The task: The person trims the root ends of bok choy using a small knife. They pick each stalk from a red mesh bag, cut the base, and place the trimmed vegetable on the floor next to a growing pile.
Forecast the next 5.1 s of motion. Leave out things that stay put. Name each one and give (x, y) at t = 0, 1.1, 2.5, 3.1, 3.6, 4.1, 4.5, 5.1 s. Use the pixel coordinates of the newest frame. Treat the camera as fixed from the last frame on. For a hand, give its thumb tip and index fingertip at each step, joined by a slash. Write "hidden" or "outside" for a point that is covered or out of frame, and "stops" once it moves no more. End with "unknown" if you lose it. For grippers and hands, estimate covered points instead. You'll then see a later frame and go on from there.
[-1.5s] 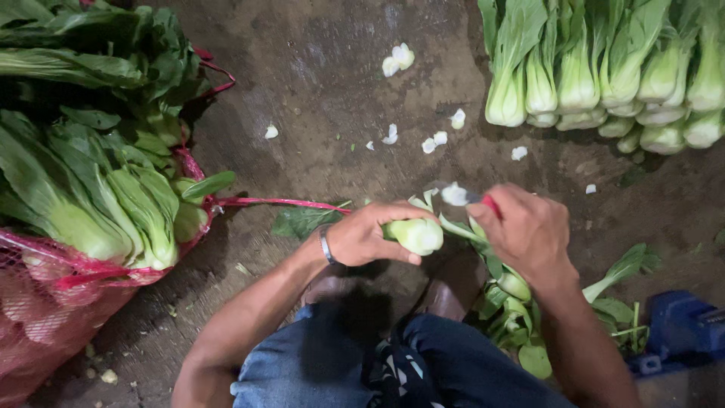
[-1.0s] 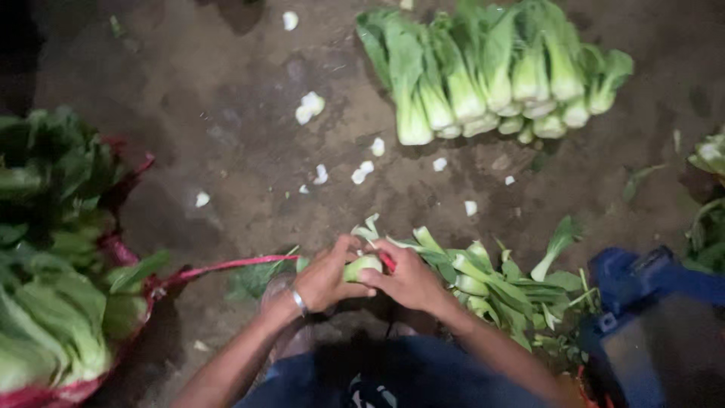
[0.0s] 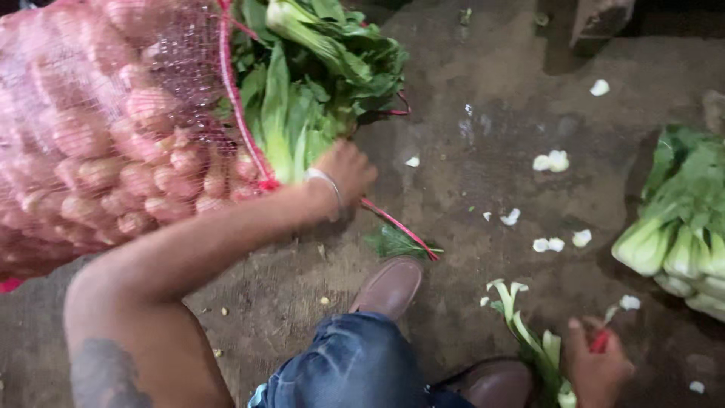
small red-handled knife: (603, 334) (576, 326) (549, 328) outside outside outside outside outside
bok choy stalk: hidden (452, 104) (523, 293) (552, 378) outside outside outside (567, 324)
left hand: (352, 193)/(360, 173) (427, 120)/(446, 57) (513, 318)/(549, 289) (552, 394)/(580, 379) outside outside/(601, 404) outside (566, 348)/(589, 325)
right hand: (579, 325)/(592, 327) (557, 316)/(554, 310) (523, 326)/(563, 338) outside outside outside outside outside

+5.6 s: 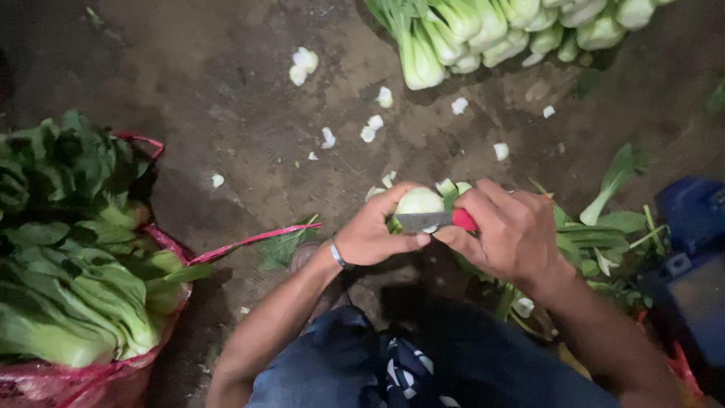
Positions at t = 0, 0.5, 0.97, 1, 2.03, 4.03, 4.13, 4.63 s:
small red-handled knife: (453, 219) (444, 234) (485, 220) (479, 227) (505, 133) (470, 172) (462, 160) (422, 217)
bok choy stalk: (418, 207) (411, 224) (418, 237) (422, 240) hidden outside stops
bok choy stalk: hidden hidden hidden hidden hidden outside (148, 245) (377, 191)
left hand: (425, 239)/(431, 201) (414, 255)/(427, 219) (420, 264)/(430, 233) (420, 268)/(433, 228) (191, 241)/(159, 218) outside (71, 199)/(119, 153) (399, 215)/(381, 158)
right hand: (436, 235)/(468, 219) (428, 250)/(467, 228) (462, 252)/(461, 200) (450, 257)/(450, 205) (478, 135)/(489, 126) (459, 178)/(464, 161) (448, 165)/(448, 146) (405, 237)/(443, 210)

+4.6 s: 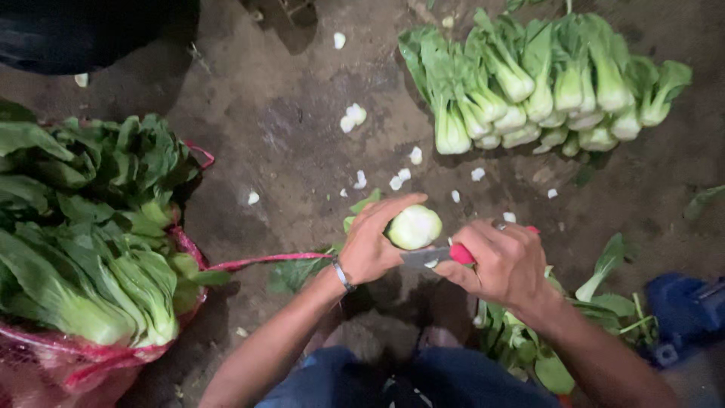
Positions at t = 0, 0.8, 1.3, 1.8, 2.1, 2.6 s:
small red-handled knife: (450, 254) (437, 261) (452, 243) (461, 248) (465, 216) (462, 201)
bok choy stalk: (410, 227) (409, 239) (407, 246) (427, 250) (422, 257) (428, 237)
left hand: (426, 251)/(419, 199) (420, 262)/(419, 216) (418, 265)/(417, 223) (436, 269)/(430, 216) (422, 227)/(421, 195) (406, 216)/(401, 187)
right hand: (435, 268)/(467, 252) (417, 273)/(461, 257) (442, 244)/(475, 242) (433, 261)/(439, 224) (437, 221)/(431, 206) (444, 212)/(427, 209)

